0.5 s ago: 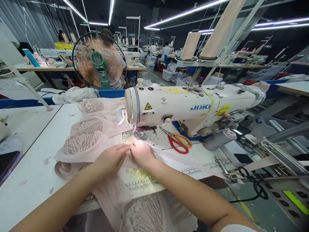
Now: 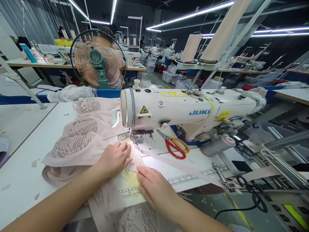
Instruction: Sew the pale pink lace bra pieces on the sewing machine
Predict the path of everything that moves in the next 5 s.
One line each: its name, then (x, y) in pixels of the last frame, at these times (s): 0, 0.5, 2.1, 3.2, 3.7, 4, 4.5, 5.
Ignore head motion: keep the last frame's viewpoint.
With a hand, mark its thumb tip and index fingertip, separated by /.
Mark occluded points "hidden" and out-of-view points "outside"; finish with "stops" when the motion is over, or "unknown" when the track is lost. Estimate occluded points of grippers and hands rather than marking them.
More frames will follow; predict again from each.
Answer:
pale pink lace bra piece: (94, 168) (94, 162) (94, 154) (83, 159) (83, 148) (83, 149) (85, 149) (86, 146)
left hand: (130, 158)/(129, 148) (133, 153)/(130, 144) (119, 143)/(125, 141) unknown
right hand: (142, 185)/(135, 176) (138, 186)/(135, 173) (128, 175)/(128, 162) (133, 168)/(130, 170) (124, 170)/(118, 161) (119, 172)/(111, 159) (131, 188)/(125, 172) (131, 184)/(128, 167)

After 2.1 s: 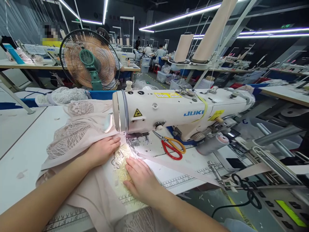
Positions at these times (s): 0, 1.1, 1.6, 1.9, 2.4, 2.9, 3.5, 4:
pale pink lace bra piece: (87, 161) (75, 169) (75, 156) (75, 157) (77, 156) (78, 153) stops
right hand: (124, 181)/(124, 167) (129, 173)/(127, 177) (120, 176)/(114, 167) (114, 179)/(106, 166) (127, 196)/(122, 178) (128, 191)/(124, 172) (126, 190)/(125, 169) (127, 176)/(124, 159)

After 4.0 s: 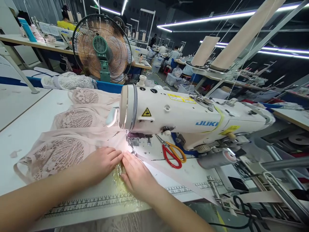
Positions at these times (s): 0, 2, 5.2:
pale pink lace bra piece: (75, 140) (82, 126) (68, 117)
pale pink lace bra piece: hidden outside (83, 170)
left hand: (117, 162)/(124, 160) (68, 150)/(73, 139) (33, 153)/(44, 156)
right hand: (121, 175)/(121, 156) (149, 214)/(146, 210) (122, 155)/(116, 156)

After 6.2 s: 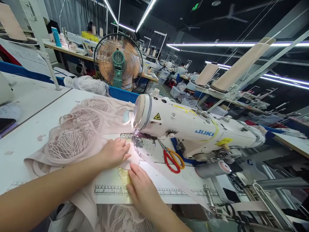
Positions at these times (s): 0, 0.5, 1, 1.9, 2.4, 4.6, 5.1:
pale pink lace bra piece: (89, 158) (89, 155) (92, 152) (89, 149) (90, 153) (90, 135) (91, 134)
left hand: (129, 155)/(128, 147) (131, 150)/(131, 142) (126, 153)/(127, 154) (115, 147)/(126, 147) (117, 138)/(125, 139) (126, 146)/(127, 147) (126, 149)/(129, 145)
right hand: (131, 186)/(126, 172) (129, 182)/(126, 167) (120, 169)/(120, 151) (139, 178)/(134, 170) (138, 178)/(133, 170) (112, 173)/(114, 156) (121, 178)/(122, 159)

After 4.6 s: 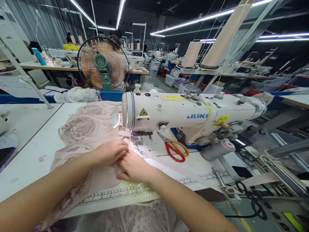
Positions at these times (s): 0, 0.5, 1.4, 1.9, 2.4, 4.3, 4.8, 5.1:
pale pink lace bra piece: (84, 147) (85, 146) (88, 145) (87, 145) (87, 144) (91, 117) stops
pale pink lace bra piece: hidden hidden hidden hidden hidden outside (120, 229) (92, 171)
left hand: (125, 148)/(127, 149) (126, 151)/(129, 147) (129, 148)/(129, 148) (127, 163)/(133, 158) (122, 152)/(129, 152) outside/(116, 227) unknown
right hand: (116, 178)/(115, 161) (125, 181)/(124, 162) (129, 174)/(126, 159) (132, 170)/(128, 158) (133, 170)/(130, 161) unknown

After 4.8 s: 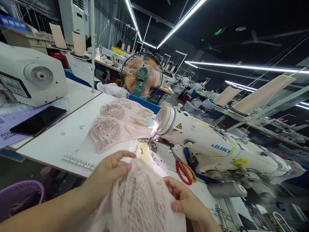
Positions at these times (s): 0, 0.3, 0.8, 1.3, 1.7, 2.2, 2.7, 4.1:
pale pink lace bra piece: (140, 200) (115, 151) (109, 148) (114, 146) (115, 144) (116, 143) (116, 141) (110, 142)
right hand: (180, 208)/(158, 191) (151, 159)/(146, 161) (147, 150)/(143, 151) (152, 171)/(148, 164) (151, 178)/(147, 169) (149, 178)/(147, 167) (145, 169)/(145, 160) (134, 172)/(132, 166)

